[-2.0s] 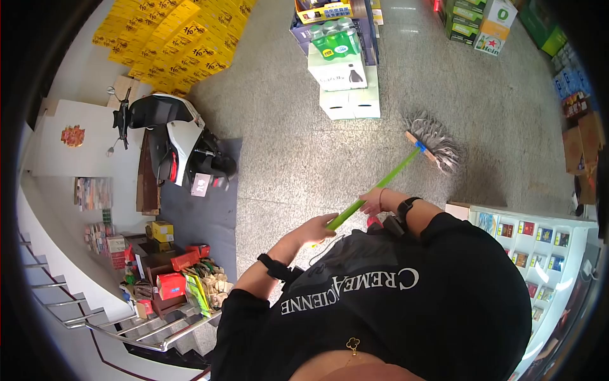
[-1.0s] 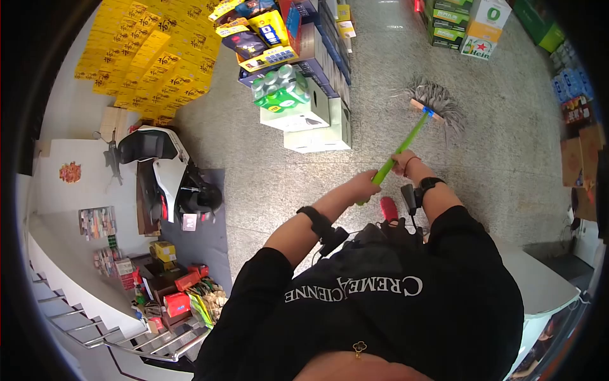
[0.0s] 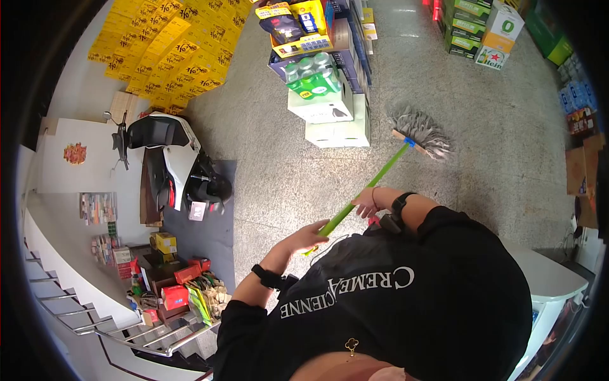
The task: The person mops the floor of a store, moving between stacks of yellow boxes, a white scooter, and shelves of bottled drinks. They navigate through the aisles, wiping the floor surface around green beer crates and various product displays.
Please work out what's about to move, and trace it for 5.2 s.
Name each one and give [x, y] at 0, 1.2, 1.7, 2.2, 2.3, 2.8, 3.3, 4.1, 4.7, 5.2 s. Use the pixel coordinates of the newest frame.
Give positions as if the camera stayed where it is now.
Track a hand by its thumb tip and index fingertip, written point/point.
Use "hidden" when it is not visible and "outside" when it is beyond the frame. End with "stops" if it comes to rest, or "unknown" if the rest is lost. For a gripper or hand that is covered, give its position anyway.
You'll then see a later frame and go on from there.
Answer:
string mop with green handle: [397, 157] [465, 55] [457, 44] [425, 11] [424, 9] [435, 20] [460, 49] [425, 16] [409, 1] [431, 17]
left hand: [327, 240]/[330, 222] [473, 88]/[470, 94] [488, 82]/[485, 91] [458, 45]/[453, 49] [456, 43]/[452, 47] [472, 55]/[468, 59] [511, 83]/[501, 90] [470, 44]/[467, 49] [444, 26]/[441, 31] [475, 43]/[469, 49]
right hand: [352, 202]/[356, 210] [462, 85]/[459, 87] [497, 90]/[493, 88] [456, 36]/[455, 37] [456, 34]/[456, 35] [479, 53]/[478, 51] [528, 97]/[522, 93] [484, 49]/[482, 48] [450, 19]/[450, 20] [488, 45]/[487, 46]

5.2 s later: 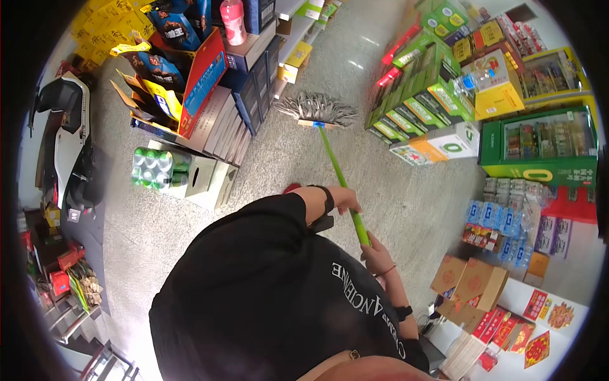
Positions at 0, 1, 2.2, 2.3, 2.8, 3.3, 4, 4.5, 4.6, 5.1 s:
string mop with green handle: [329, 150] [362, 81] [375, 109] [374, 107] [381, 54] [382, 28] [379, 57] [377, 44] [377, 38] [379, 3]
left hand: [361, 212]/[350, 209] [374, 134]/[370, 136] [397, 167]/[383, 164] [398, 166]/[384, 162] [402, 97]/[392, 98] [390, 64]/[385, 67] [405, 108]/[392, 109] [404, 94]/[393, 96] [399, 84]/[390, 86] [392, 29]/[385, 30]
right hand: [362, 246]/[366, 233] [383, 143]/[385, 140] [400, 194]/[402, 184] [402, 190]/[404, 182] [401, 114]/[403, 110] [396, 59]/[399, 60] [411, 125]/[413, 118] [415, 97]/[414, 94] [408, 83]/[409, 80] [393, 25]/[395, 28]

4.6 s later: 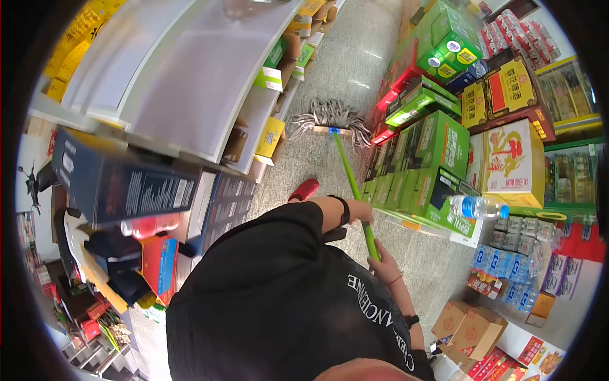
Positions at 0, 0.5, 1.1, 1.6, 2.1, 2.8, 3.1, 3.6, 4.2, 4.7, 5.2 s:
string mop with green handle: [344, 155] [350, 70] [344, 109] [336, 155] [336, 102] [342, 50] [350, 70] [359, 108] [370, 66] [378, 39] [377, 58]
left hand: [371, 224]/[362, 221] [371, 118]/[361, 119] [372, 177]/[357, 167] [376, 227]/[363, 217] [369, 163]/[360, 161] [369, 93]/[364, 94] [379, 120]/[371, 122] [390, 179]/[378, 176] [391, 117]/[385, 117] [388, 80]/[386, 81] [390, 110]/[386, 110]
right hand: [369, 260]/[377, 240] [365, 133]/[372, 126] [371, 206]/[378, 190] [379, 268]/[386, 249] [376, 196]/[381, 182] [377, 106]/[381, 99] [387, 147]/[390, 139] [397, 214]/[401, 203] [399, 130]/[401, 126] [391, 71]/[396, 70] [402, 109]/[406, 106]

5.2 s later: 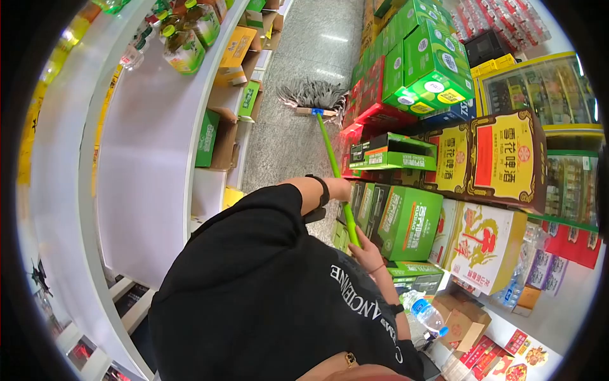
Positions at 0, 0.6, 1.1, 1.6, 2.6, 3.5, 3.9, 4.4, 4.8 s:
string mop with green handle: [325, 136] [319, 163] [311, 74] [307, 50] [318, 118] [310, 20] [313, 26] [331, 75] [331, 64]
left hand: [346, 200]/[342, 196] [354, 225]/[345, 220] [344, 123]/[340, 124] [331, 96]/[327, 97] [362, 183]/[349, 182] [330, 54]/[324, 58] [335, 67]/[331, 72] [348, 137]/[350, 136] [362, 117]/[353, 120]
right hand: [350, 246]/[358, 227] [360, 274]/[367, 252] [354, 152]/[358, 138] [339, 114]/[344, 104] [377, 231]/[379, 213] [337, 57]/[341, 54] [343, 72]/[348, 66] [374, 147]/[379, 136] [370, 138]/[376, 128]

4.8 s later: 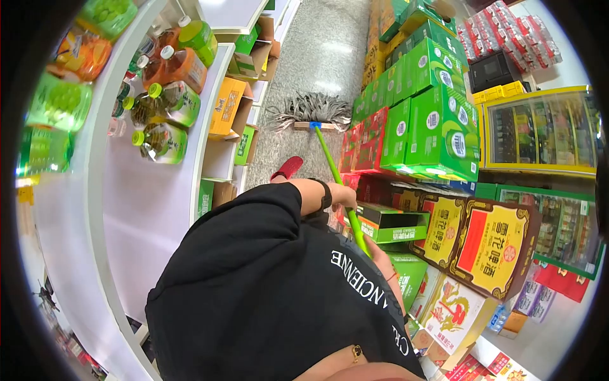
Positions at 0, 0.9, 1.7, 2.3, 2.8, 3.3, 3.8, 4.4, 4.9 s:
string mop with green handle: [325, 149] [333, 50] [343, 112] [354, 88] [361, 26] [346, 31] [331, 44] [340, 22] [360, 5]
left hand: [354, 208]/[346, 207] [353, 94]/[345, 97] [368, 173]/[361, 171] [371, 149]/[366, 147] [377, 64]/[372, 66] [323, 57]/[321, 61] [268, 79]/[270, 84] [304, 26]/[305, 32] [347, 2]/[345, 7]
right hand: [356, 255]/[365, 235] [356, 110]/[363, 106] [377, 217]/[380, 202] [384, 176]/[391, 161] [368, 64]/[370, 63] [345, 62]/[340, 66] [296, 84]/[291, 87] [298, 46]/[299, 53] [329, 28]/[331, 34]

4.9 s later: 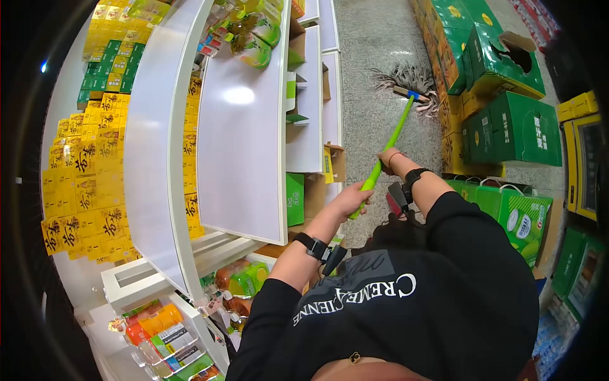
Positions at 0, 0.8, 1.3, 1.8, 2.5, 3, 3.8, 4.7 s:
string mop with green handle: [403, 118] [362, 189] [350, 209] [360, 123] [353, 81] [346, 152] [362, 106] [368, 49]
left hand: [373, 192]/[374, 191] [320, 281]/[324, 273] [314, 301]/[318, 296] [336, 215]/[338, 212] [336, 162]/[337, 163] [321, 261]/[323, 258] [343, 190]/[344, 193] [355, 104]/[353, 110]
right hand: [377, 155]/[381, 159] [335, 234]/[340, 240] [329, 253]/[335, 255] [343, 176]/[347, 185] [345, 138]/[347, 144] [334, 217]/[341, 224] [339, 162]/[349, 169] [346, 101]/[358, 105]

